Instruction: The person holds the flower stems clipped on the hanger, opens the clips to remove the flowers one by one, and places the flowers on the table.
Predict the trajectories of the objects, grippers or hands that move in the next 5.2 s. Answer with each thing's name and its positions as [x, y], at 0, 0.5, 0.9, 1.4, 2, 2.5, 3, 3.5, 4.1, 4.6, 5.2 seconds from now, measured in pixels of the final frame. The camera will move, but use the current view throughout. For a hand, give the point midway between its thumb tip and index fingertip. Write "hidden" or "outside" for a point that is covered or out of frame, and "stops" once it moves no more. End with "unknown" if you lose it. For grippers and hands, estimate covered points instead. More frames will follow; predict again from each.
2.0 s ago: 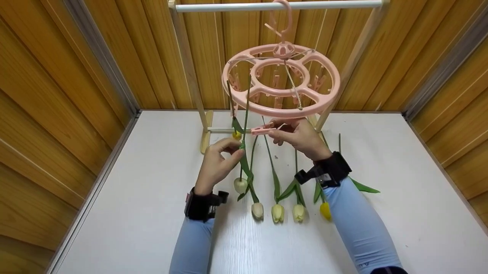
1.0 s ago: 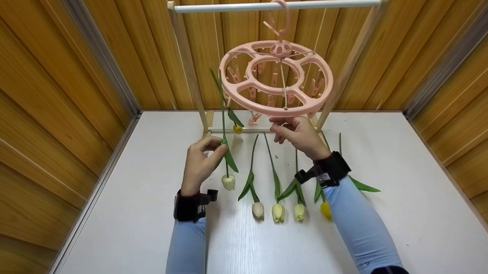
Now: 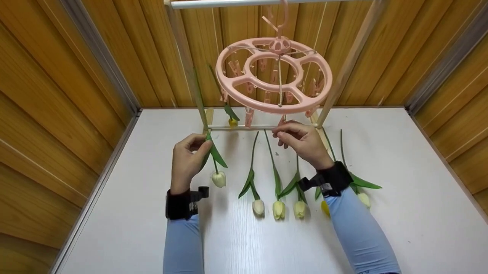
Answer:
white tulip: [209, 139] [215, 143] [221, 149] [231, 160] [237, 166] [238, 169] [239, 171] [238, 173] stops
left hand: [216, 143] [219, 149] [224, 154] [232, 164] [237, 171] [238, 174] [239, 176] stops
right hand: [281, 136] [286, 143] [287, 150] [285, 155] [280, 161] [273, 166] [270, 169] [264, 177] [260, 183] stops

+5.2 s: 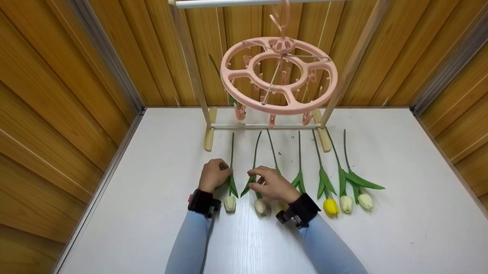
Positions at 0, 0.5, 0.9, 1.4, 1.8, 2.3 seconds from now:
left hand: [233, 173] [233, 173] [231, 168] [233, 155] [233, 134] [241, 114]
right hand: [253, 181] [255, 179] [260, 175] [268, 158] [275, 141] [283, 131]

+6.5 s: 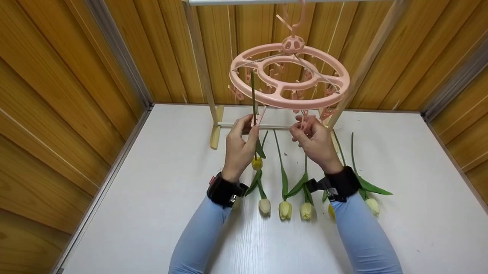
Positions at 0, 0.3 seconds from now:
right hand: [299, 131] [288, 131]

